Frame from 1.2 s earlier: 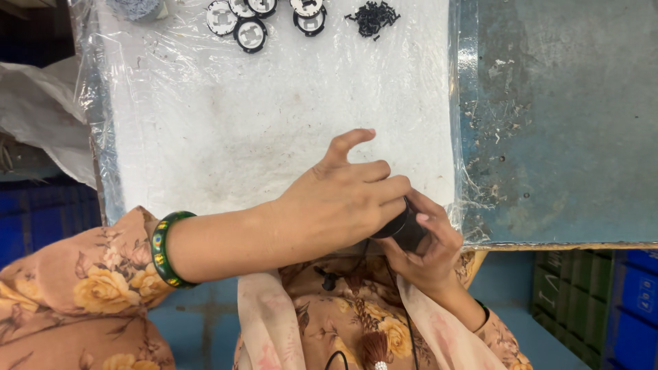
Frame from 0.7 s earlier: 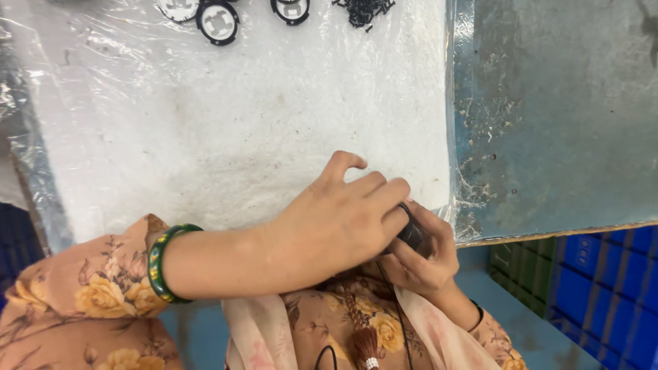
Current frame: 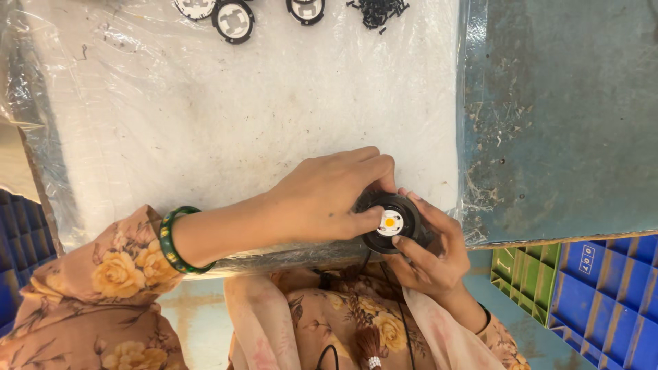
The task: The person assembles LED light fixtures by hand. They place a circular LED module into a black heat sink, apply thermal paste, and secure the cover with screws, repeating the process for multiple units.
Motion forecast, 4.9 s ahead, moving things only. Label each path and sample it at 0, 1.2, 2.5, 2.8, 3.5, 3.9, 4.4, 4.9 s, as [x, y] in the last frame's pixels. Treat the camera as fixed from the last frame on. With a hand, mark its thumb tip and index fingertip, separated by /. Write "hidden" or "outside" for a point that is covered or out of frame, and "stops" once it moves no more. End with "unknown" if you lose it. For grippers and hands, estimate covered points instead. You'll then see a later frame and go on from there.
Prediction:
black round heat sink: [394, 223] [393, 223] [394, 221] [393, 218] [386, 212] [392, 215] stops
left hand: [380, 219]/[381, 190] [381, 213]/[379, 190] [382, 231]/[385, 186] [389, 229]/[386, 188] [378, 245]/[372, 199] [364, 232]/[365, 225] [365, 226]/[374, 224] [369, 245]/[373, 225]
right hand: [386, 242]/[397, 235] [389, 240]/[396, 234] [398, 231]/[401, 231] [386, 232]/[397, 225] [377, 234]/[398, 220] [380, 234]/[396, 227] [396, 234]/[400, 230] [380, 242]/[403, 227]

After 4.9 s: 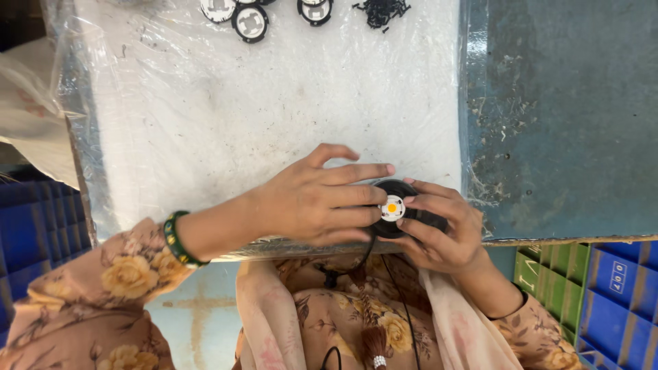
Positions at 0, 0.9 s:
left hand: [371, 233]/[375, 213] [384, 222]/[382, 207]
right hand: [384, 235]/[406, 219] [375, 226]/[402, 178]

